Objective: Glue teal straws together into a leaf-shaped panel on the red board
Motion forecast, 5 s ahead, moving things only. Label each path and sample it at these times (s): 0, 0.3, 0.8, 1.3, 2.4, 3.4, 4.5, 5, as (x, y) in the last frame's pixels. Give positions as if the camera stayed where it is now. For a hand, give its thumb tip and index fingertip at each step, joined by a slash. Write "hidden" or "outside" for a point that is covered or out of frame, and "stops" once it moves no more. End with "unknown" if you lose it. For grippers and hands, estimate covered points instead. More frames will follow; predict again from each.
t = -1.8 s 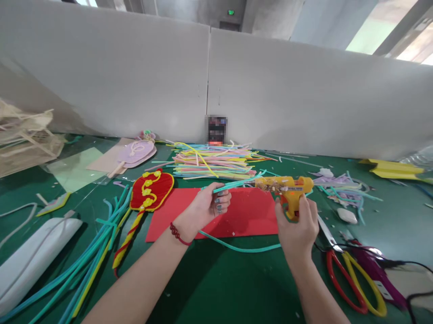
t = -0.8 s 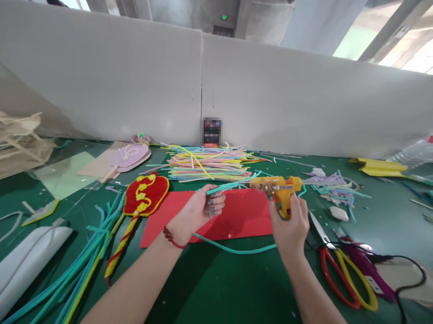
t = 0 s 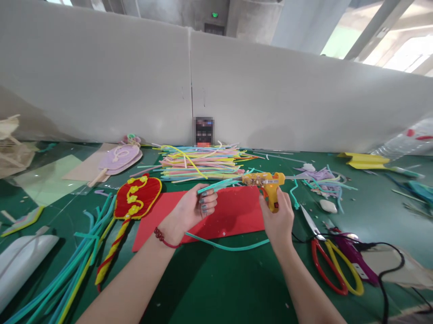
yellow hot glue gun: (269, 183) (269, 183) (269, 183) (269, 183) (272, 181) (273, 191) stops
teal leaf-shaped pipe cleaner panel: (221, 184) (220, 184) (220, 184) (221, 182) (221, 182) (221, 178) (223, 182) (219, 197)
long teal pipe cleaner: (229, 248) (229, 248) (229, 248) (229, 248) (229, 248) (229, 248) (239, 265) (237, 271)
left hand: (210, 188)/(200, 194) (210, 187)/(200, 194) (208, 186)/(198, 193) (208, 186)/(198, 193) (207, 185)/(197, 193) (203, 180)/(192, 190) (211, 193)/(199, 199) (199, 199)/(186, 216)
right hand: (262, 196)/(267, 189) (262, 195)/(267, 188) (264, 195)/(268, 188) (263, 194)/(267, 189) (267, 193)/(271, 186) (268, 195)/(273, 197) (239, 258)/(238, 264) (238, 264)/(238, 270)

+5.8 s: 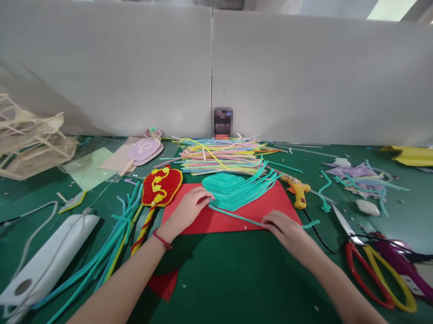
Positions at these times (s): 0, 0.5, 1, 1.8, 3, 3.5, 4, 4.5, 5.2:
long teal pipe cleaner: (261, 225) (262, 223) (261, 218) (259, 215) (253, 213) stops
left hand: (212, 200)/(217, 201) (213, 206)/(214, 206) (213, 205)/(213, 208) (213, 203)/(215, 207) (209, 203)/(210, 205) (210, 205)/(210, 208) (210, 204)/(208, 207) (209, 204)/(208, 208) (208, 204)/(209, 204)
right hand: (264, 222)/(262, 228) (267, 219)/(264, 226) (263, 215)/(262, 221) (263, 213)/(262, 217) (234, 209)/(231, 209) (234, 209)/(230, 209) (234, 208)/(231, 210) (234, 208)/(231, 209) (237, 208)/(234, 205)

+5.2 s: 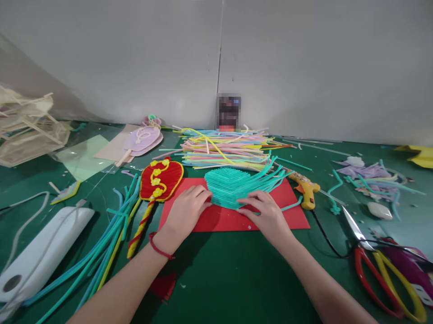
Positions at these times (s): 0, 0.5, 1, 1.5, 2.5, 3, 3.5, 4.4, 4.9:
long teal pipe cleaner: (261, 213) (264, 212) (264, 213) (272, 204) (257, 206) (258, 201) hidden hidden hidden
left hand: (210, 201)/(211, 200) (231, 207)/(232, 206) (232, 208)/(233, 207) (232, 207)/(234, 209) (238, 211)/(236, 207) (241, 207)/(240, 206) (238, 206)/(240, 206) (247, 202)/(249, 201) (247, 202)/(249, 201)
right hand: (241, 206)/(238, 203) (245, 211)/(241, 210) (243, 211)/(238, 210) (245, 210)/(237, 210) (262, 203)/(258, 206) (261, 198)/(261, 200) (260, 196)/(259, 198) stops

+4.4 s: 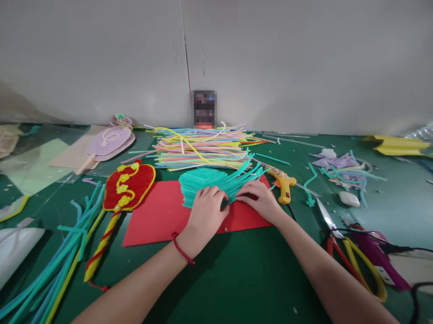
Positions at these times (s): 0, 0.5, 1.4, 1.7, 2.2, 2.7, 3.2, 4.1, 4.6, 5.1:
left hand: (225, 204)/(226, 203) (224, 204)/(226, 203) (196, 187)/(194, 187) (203, 193)/(202, 182) (189, 194)/(192, 190) (204, 205)/(205, 205) (208, 214)/(208, 210) stops

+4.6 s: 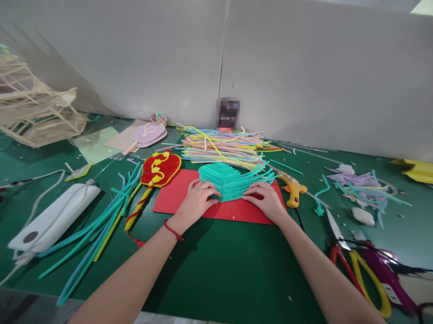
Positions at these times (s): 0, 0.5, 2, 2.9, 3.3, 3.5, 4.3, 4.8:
right hand: (243, 195)/(243, 196) (244, 193)/(244, 195) (239, 196)/(238, 195) (239, 196)/(238, 196) (240, 196)/(239, 195) (242, 195)/(240, 195) (232, 202)/(227, 200) (232, 202)/(227, 202)

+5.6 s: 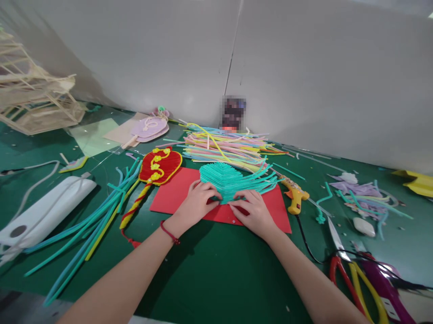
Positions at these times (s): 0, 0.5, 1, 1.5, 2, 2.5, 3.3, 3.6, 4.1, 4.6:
left hand: (220, 201)/(221, 201) (219, 201)/(221, 201) (219, 201)/(221, 201) (219, 201)/(221, 200) (224, 197)/(225, 193) (230, 205)/(228, 208) (232, 214)/(233, 213) (235, 214)/(237, 220) (234, 214)/(236, 224) (233, 214)/(234, 220)
right hand: (233, 205)/(229, 205) (235, 204)/(232, 202) (229, 204)/(228, 203) (239, 198)/(238, 199) (246, 192)/(238, 197) (235, 201)/(229, 206) (239, 208)/(232, 214) stops

